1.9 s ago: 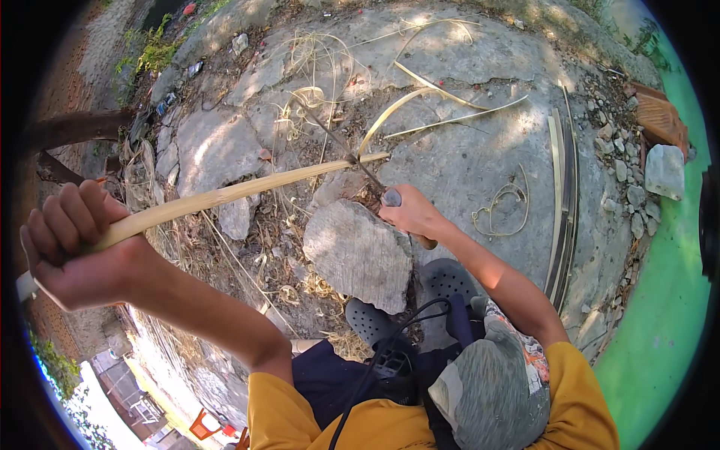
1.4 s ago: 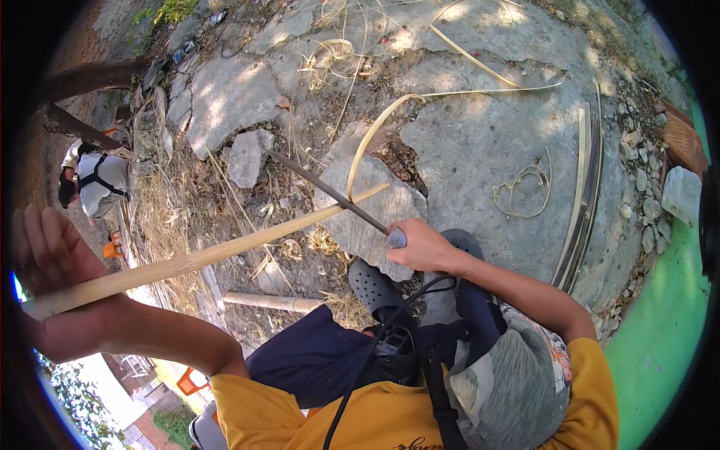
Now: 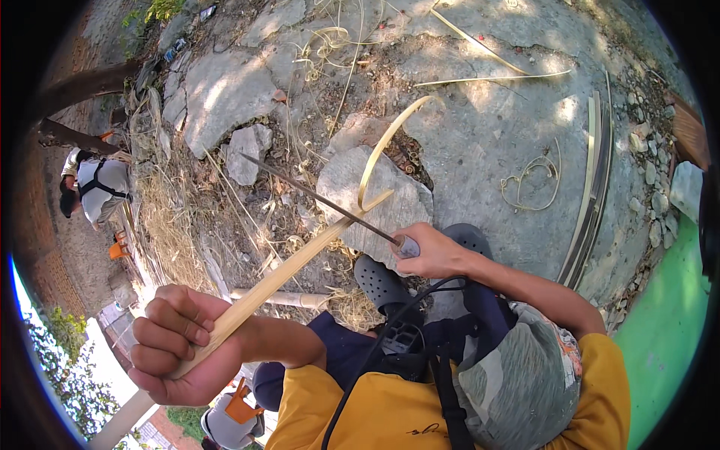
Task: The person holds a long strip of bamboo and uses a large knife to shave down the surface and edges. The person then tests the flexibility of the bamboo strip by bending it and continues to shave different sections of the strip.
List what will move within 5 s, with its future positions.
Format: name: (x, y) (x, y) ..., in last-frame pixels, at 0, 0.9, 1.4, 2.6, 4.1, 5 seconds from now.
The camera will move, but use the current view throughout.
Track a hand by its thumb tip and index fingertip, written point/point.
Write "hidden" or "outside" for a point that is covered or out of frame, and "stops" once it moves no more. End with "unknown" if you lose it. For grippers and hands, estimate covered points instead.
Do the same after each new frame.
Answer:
long bamboo strip: (259, 294) (264, 302) (276, 290) (274, 294) (225, 406) (246, 376)
large knife: (328, 202) (369, 210) (372, 203) (381, 202) (413, 174) (426, 118)
left hand: (127, 373)/(181, 364) (140, 384)/(186, 371) (143, 386)/(191, 371) (144, 383)/(189, 374) outside/(168, 432) outside
right hand: (402, 261)/(398, 248) (430, 258)/(427, 249) (425, 249)/(425, 241) (437, 244)/(439, 241) (473, 232)/(478, 219) (459, 227)/(472, 220)

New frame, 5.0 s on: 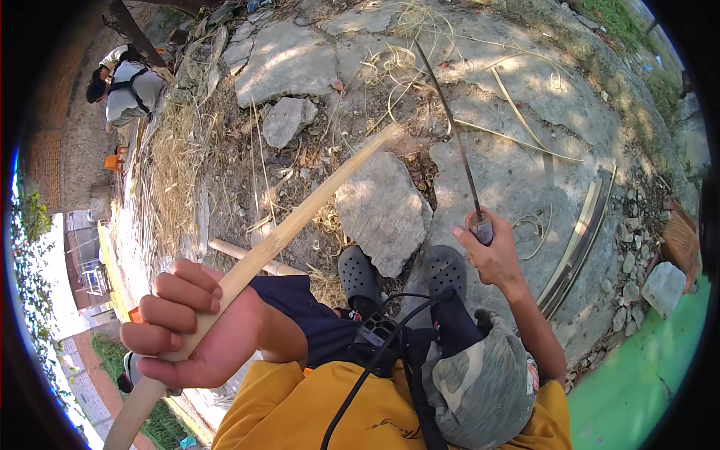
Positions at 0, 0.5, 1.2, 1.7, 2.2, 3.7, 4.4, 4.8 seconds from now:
long bamboo strip: (257, 259) (248, 278) (344, 282) (342, 256) (359, 234) (416, 234) (412, 236) (409, 231)
large knife: (459, 141) (469, 175) (451, 195) (456, 202) (460, 198) (395, 199) stops
left hand: (136, 362)/(175, 340) (205, 295)/(221, 283) (349, 309)/(325, 289) (339, 284)/(347, 285) (361, 256)/(362, 242) (412, 243)/(414, 257) (410, 241)/(409, 257) (409, 239)/(406, 253)
right hand: (456, 230)/(466, 230) (470, 244)/(480, 247) (455, 253)/(465, 256) (460, 259)/(470, 264) (468, 258)/(478, 257) (435, 242)/(437, 232) (432, 239)/(435, 232) (430, 235)/(432, 227)

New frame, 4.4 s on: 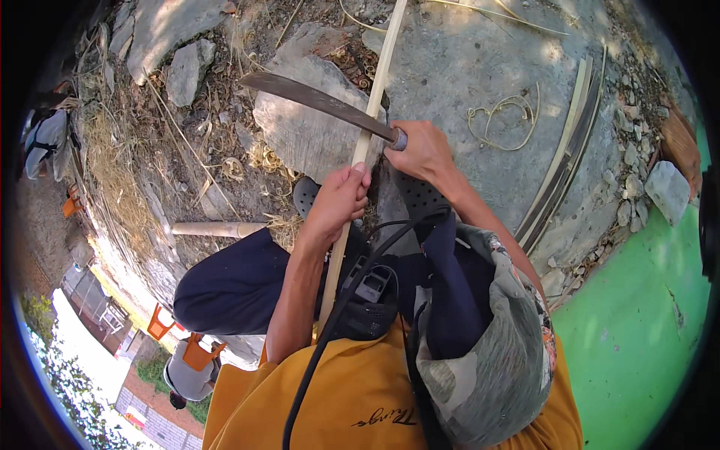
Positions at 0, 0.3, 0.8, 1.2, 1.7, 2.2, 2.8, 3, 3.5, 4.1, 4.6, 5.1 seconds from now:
long bamboo strip: (361, 152) (356, 147) (351, 153) (352, 148) (345, 148) (351, 146) (338, 152) (340, 150) (346, 143) (308, 160) (322, 141) (369, 133)
large knife: (330, 105) (324, 108) (317, 116) (320, 97) (310, 111) (328, 75) (306, 120) (343, 66) (335, 63) (344, 68) (345, 52) (340, 92)
left hand: (361, 159)/(365, 179) (358, 157)/(360, 177) (356, 155)/(356, 176) (356, 157)/(355, 178) (347, 155)/(345, 176) (355, 156)/(353, 177) (340, 162)/(339, 184) unknown
right hand: (391, 147)/(392, 135) (387, 142)/(387, 130) (388, 146)/(390, 138) (388, 137)/(385, 124) (380, 146)/(376, 132) (386, 122)/(385, 109) (380, 145)/(379, 132) (404, 105)/(403, 97) (394, 107)/(393, 95) (392, 123)/(397, 114) (394, 130)/(397, 108) (404, 138)/(403, 121)

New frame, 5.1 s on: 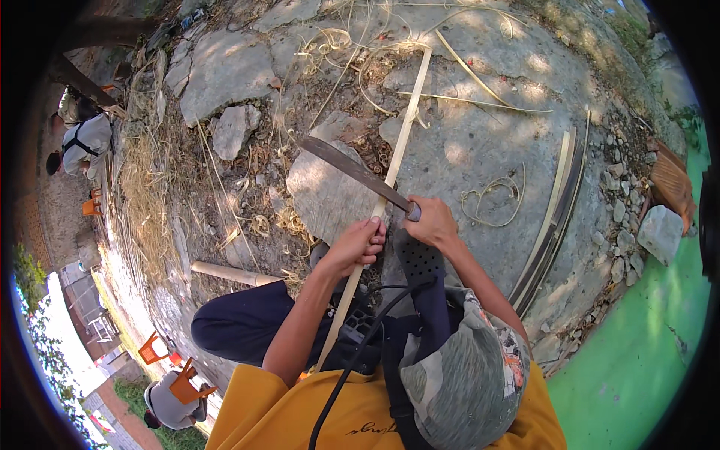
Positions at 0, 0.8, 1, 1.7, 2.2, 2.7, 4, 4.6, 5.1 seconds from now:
long bamboo strip: (379, 210) (375, 216) (373, 220) (371, 217) (369, 217) stops
large knife: (360, 174) (363, 167) (345, 185) (350, 187) (353, 172) (342, 195) (346, 166) (351, 161) (369, 136)
left hand: (378, 214)/(384, 229) (374, 227)/(374, 243) (374, 225)/(373, 241) (370, 219)/(367, 236) (370, 224)/(370, 243) (365, 226)/(364, 245) (363, 227)/(361, 243) (363, 232)/(363, 248) (361, 241)/(360, 259)
right hand: (407, 216)/(408, 202) (406, 210)/(406, 202) (401, 224)/(401, 214) (405, 220)/(404, 213) (403, 218)/(404, 212) (398, 227)/(395, 219) (394, 209)/(397, 202) (399, 200)/(403, 195) (406, 183)/(410, 177)

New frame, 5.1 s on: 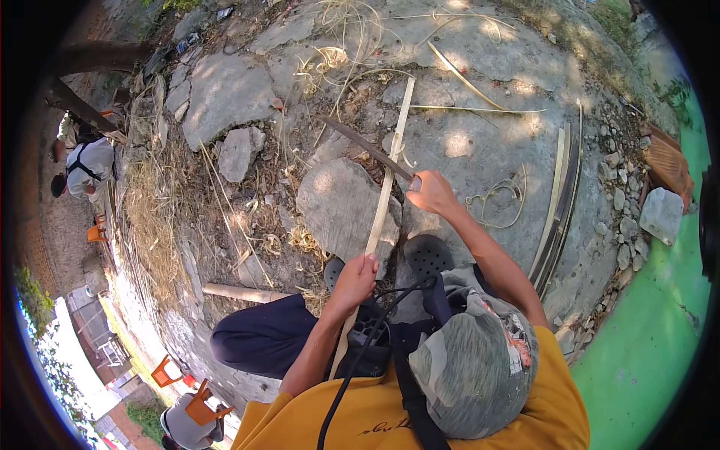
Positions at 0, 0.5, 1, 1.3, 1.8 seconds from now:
large knife: (374, 151) (372, 163) (379, 150) (374, 160) (385, 138)
left hand: (374, 252)/(374, 269) (371, 250)/(371, 266) (369, 261)/(368, 278) (370, 266)/(368, 283) (361, 279)/(358, 295)
right hand: (413, 193)/(415, 188) (418, 202)/(419, 196) (421, 187)/(424, 181) (419, 198)/(421, 189) (422, 180)/(424, 174)

